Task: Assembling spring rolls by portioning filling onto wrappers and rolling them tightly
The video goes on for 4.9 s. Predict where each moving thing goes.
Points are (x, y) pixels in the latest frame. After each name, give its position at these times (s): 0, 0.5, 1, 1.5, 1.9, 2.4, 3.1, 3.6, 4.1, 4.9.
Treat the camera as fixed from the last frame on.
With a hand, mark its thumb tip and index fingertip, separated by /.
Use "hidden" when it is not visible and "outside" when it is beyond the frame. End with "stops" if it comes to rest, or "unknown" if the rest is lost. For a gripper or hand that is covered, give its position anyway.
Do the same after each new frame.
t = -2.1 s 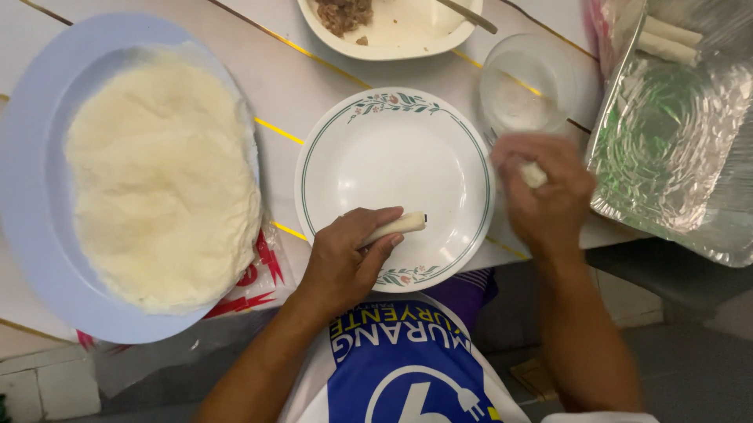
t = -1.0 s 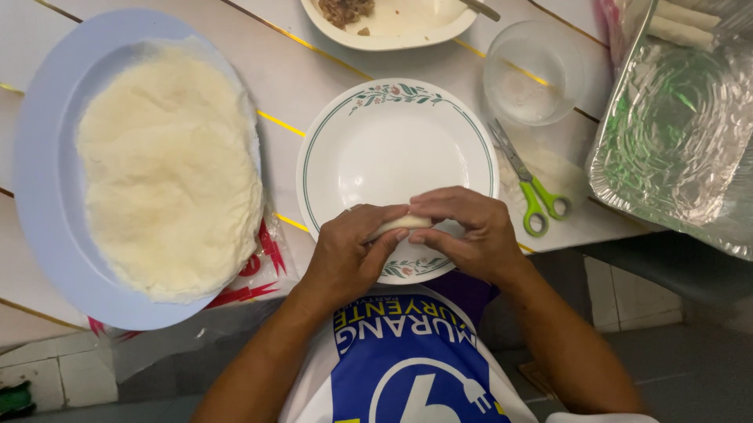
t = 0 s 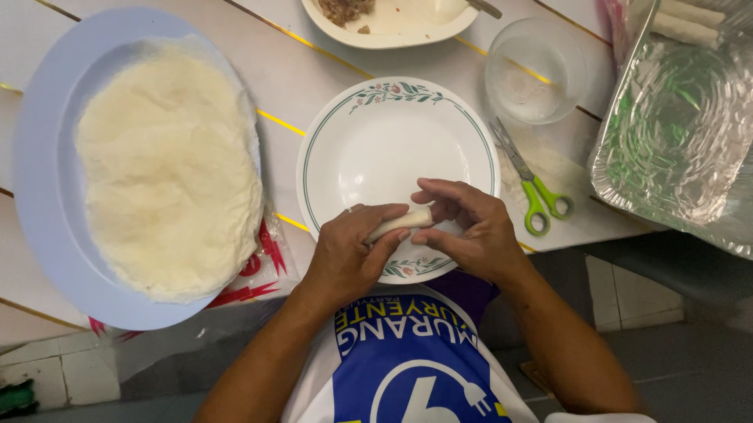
rolled spring roll: (400, 223) (399, 224) (414, 220) (436, 224) (447, 219) (455, 221) (447, 216) (454, 214) (470, 212) (531, 212)
green-handled scissors: (529, 182) (529, 182) (529, 182) (529, 182) (529, 182) (529, 182) (536, 191) (534, 214) (536, 224) (523, 252)
left hand: (403, 228)/(408, 204) (402, 231)/(409, 211) (421, 228)/(424, 206) (440, 234)/(441, 201) (448, 232)/(453, 198) (457, 238)/(460, 205) (447, 224)/(451, 204) (450, 222)/(456, 202) (465, 218)/(471, 200) (526, 214)/(540, 201)
right hand: (412, 240)/(417, 187) (414, 245)/(419, 192) (420, 230)/(434, 189) (441, 232)/(452, 188) (449, 232)/(469, 188) (463, 233)/(478, 205) (545, 233)/(561, 226) (548, 256)/(565, 233) (548, 266)/(562, 240) (533, 315)/(516, 273)

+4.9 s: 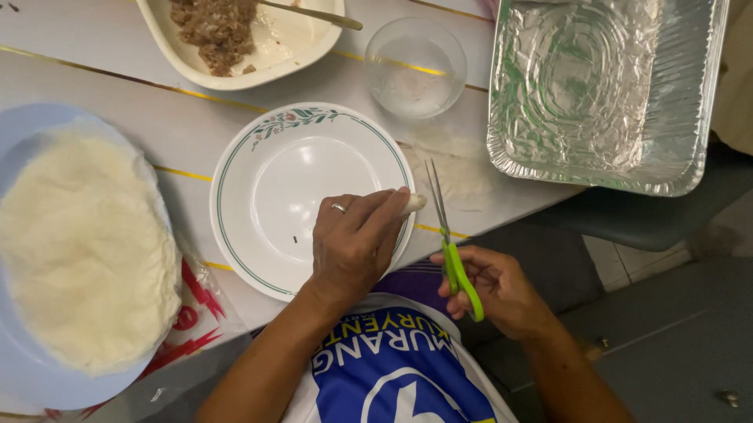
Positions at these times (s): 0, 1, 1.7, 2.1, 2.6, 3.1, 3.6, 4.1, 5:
rolled spring roll: (408, 206) (410, 205) (410, 206) (410, 207) (413, 208) (414, 207) (381, 194) (379, 178) (468, 159)
green-handled scissors: (447, 240) (439, 245) (438, 244) (438, 244) (440, 245) (438, 245) (449, 198) (463, 189) (463, 189)
left hand: (407, 207)/(411, 193) (406, 206)/(413, 194) (404, 208)/(411, 196) (405, 210)/(413, 196) (408, 209)/(414, 198) (408, 211)/(416, 197) (385, 186)/(384, 173) (381, 170)/(375, 162) (471, 160)/(454, 150)
right hand: (455, 302)/(440, 263) (447, 303)/(433, 270) (450, 302)/(433, 272) (446, 301)/(430, 271) (450, 303)/(431, 273) (444, 298)/(434, 272) (468, 235)/(483, 219) (446, 203)/(438, 190) (482, 182)/(486, 158)

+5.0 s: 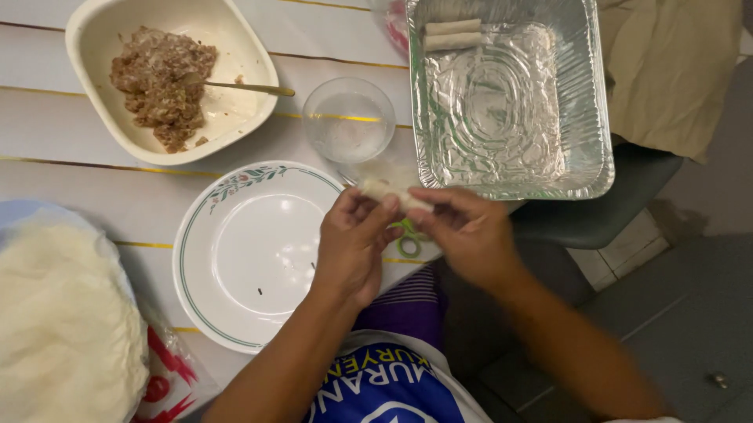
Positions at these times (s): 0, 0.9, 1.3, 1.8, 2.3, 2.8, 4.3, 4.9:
rolled spring roll: (394, 196) (475, 96) (456, 50) (455, 45) (464, 44) (465, 44) (456, 58) (456, 58)
left hand: (396, 197)/(382, 190) (430, 162)/(407, 151) (434, 162)/(413, 151) (443, 171)/(425, 159) (445, 172)/(427, 160) (448, 171)/(429, 157) (380, 195)/(359, 169) (349, 254)/(297, 222)
right hand: (408, 215)/(410, 193) (493, 126)/(492, 102) (469, 63)/(464, 51) (470, 59)/(472, 43) (456, 69)/(490, 22) (442, 70)/(486, 21) (464, 71)/(505, 12) (482, 74)/(509, 26)

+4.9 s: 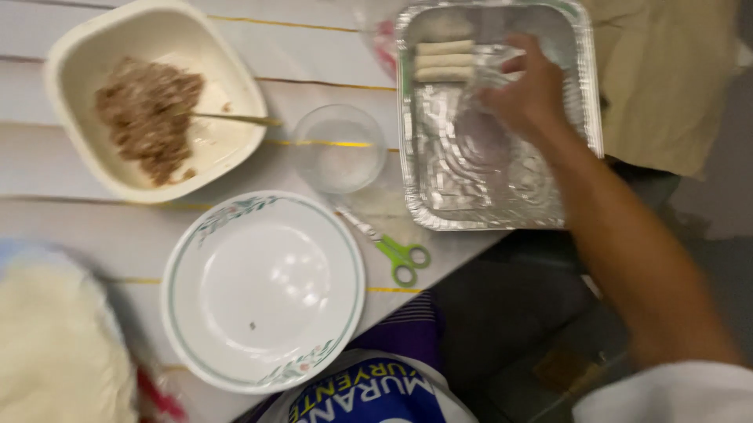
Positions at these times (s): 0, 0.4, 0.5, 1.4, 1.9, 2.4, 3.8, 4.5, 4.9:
left hand: (340, 310)/(283, 288) (297, 375)/(285, 343) (289, 389)/(281, 354) outside outside outside outside (14, 390)/outside (35, 344)/(38, 322)
right hand: (479, 93)/(506, 44) (419, 188)/(440, 124) (379, 240)/(389, 184) (157, 369)/(132, 343) (115, 396)/(88, 371) (82, 419)/(45, 396) (103, 386)/(83, 359) (116, 368)/(96, 339) (133, 360)/(116, 329)

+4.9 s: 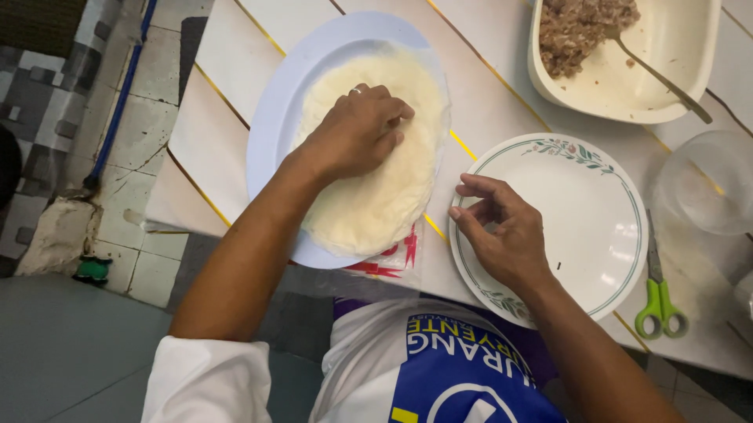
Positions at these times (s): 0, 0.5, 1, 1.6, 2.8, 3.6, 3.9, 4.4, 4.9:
thin round spring roll wrapper: (374, 153) (374, 153) (374, 153) (359, 152) (367, 145) (361, 138) (360, 140) (361, 144) (367, 142)
left hand: (395, 135)/(404, 121) (394, 130)/(400, 127) (291, 206)/(287, 169) (301, 241)/(298, 213) (321, 196)/(308, 142) (304, 190)/(289, 136) (307, 192)/(283, 125) (318, 178)/(286, 120) (311, 161)/(299, 113)
right hand: (456, 211)/(464, 178) (455, 209)/(463, 177) (375, 244)/(372, 207) (366, 234)/(353, 211) (374, 204)/(370, 188) (345, 173)/(345, 165) (351, 173)/(345, 170) (368, 164)/(367, 163) (371, 167)/(369, 163)

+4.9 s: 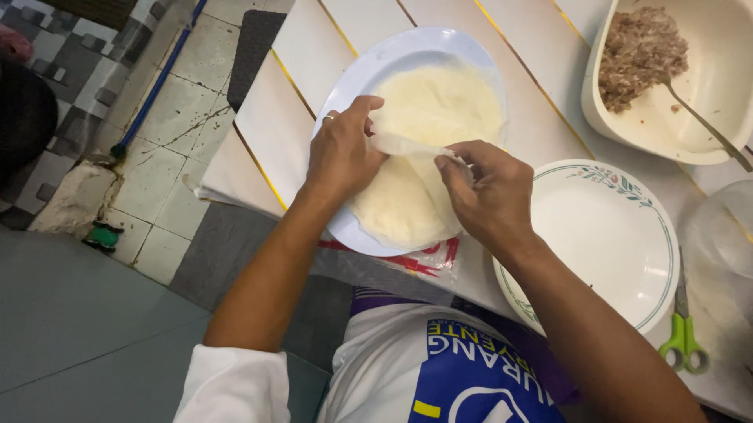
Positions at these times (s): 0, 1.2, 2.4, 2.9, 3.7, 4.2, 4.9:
thin round spring roll wrapper: (428, 141) (424, 137) (452, 152) (437, 152) (431, 167) (424, 173) (419, 169)
left hand: (379, 149)/(376, 103) (391, 142)/(377, 97) (402, 132)/(410, 82) (416, 122)/(396, 109) (404, 151)/(395, 104) (393, 159)/(403, 108) (383, 163)/(381, 115)
right hand: (446, 159)/(445, 155) (450, 140)/(444, 124) (479, 152)/(480, 151) (404, 197)/(408, 183) (476, 182)/(482, 160) (464, 152)/(467, 106) (459, 131)/(450, 107)

